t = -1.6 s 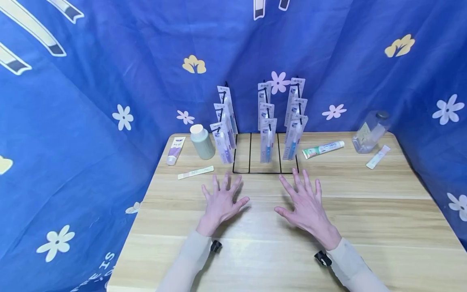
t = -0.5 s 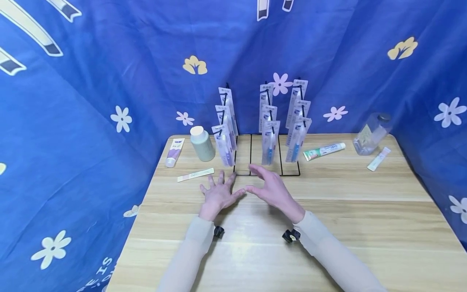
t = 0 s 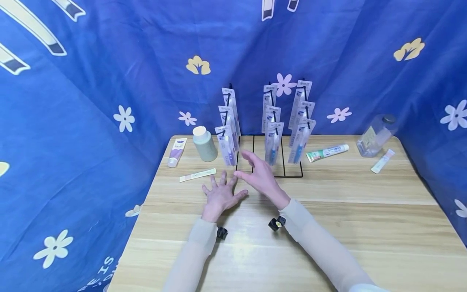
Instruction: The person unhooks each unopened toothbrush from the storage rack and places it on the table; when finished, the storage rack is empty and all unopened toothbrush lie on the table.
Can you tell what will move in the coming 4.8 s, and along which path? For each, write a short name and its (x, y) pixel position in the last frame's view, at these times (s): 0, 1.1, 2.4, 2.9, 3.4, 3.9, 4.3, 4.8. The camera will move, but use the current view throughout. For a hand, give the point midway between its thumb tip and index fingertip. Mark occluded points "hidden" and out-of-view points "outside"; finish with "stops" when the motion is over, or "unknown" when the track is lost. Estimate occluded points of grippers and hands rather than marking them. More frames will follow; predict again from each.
packaged purple toothbrush: (225, 146) (227, 147) (228, 148) (234, 150) (246, 162) (274, 178) (303, 183) (323, 188)
right hand: (225, 162) (217, 153) (217, 154) (223, 156) (235, 168) (263, 183) (293, 187) (314, 188)

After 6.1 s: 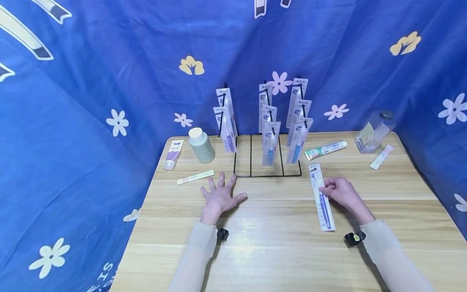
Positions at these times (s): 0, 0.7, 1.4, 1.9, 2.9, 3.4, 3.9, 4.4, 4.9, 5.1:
right hand: (310, 189) (311, 191) (314, 184) (294, 180) (233, 166) (221, 145) (214, 133) (214, 133) (218, 137) (219, 139)

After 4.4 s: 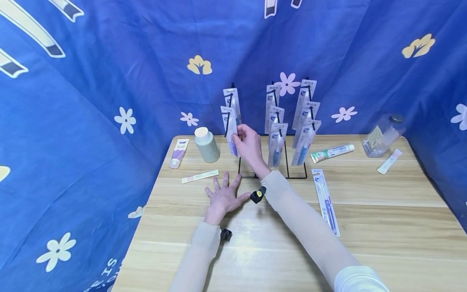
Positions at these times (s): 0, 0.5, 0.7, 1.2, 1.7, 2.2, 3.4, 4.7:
packaged purple toothbrush: (231, 131) (233, 135) (235, 137) (237, 146) (245, 158) (261, 170) (349, 193) (340, 203)
right hand: (220, 133) (224, 137) (225, 139) (228, 147) (236, 160) (252, 172) (342, 184) (328, 192)

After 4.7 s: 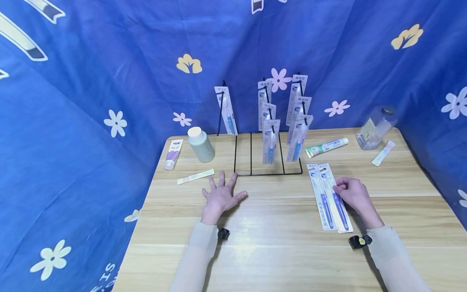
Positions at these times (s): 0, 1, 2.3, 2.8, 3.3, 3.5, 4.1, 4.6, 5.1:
right hand: (324, 187) (326, 186) (255, 178) (229, 156) (220, 136) (220, 131) (217, 117) (214, 115) (217, 119)

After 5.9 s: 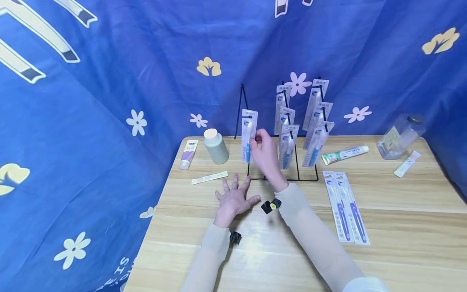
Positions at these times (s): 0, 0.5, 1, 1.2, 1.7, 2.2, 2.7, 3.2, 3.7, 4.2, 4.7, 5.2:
packaged blue toothbrush: (249, 135) (257, 164) (294, 187) (317, 189) (365, 195) (367, 202) (366, 206) stops
right hand: (240, 138) (249, 166) (287, 187) (308, 191) (357, 185) (357, 191) (354, 193) (354, 195) (355, 191) (326, 183) (295, 173) (280, 162)

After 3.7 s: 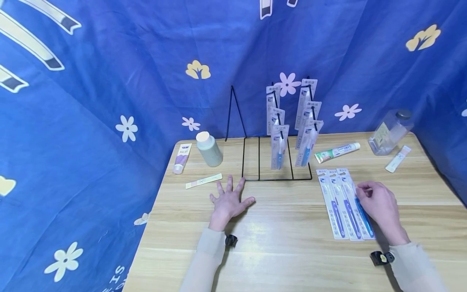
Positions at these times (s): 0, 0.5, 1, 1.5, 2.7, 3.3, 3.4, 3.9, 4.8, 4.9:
packaged blue toothbrush: (279, 147) (279, 147) (279, 147) (279, 147) (283, 155) (304, 170) (310, 173) (350, 184) (369, 201) (369, 201)
right hand: (348, 189) (318, 182) (288, 173) (273, 162) (271, 164) (294, 179) (300, 181) (344, 180) (363, 195) (363, 196)

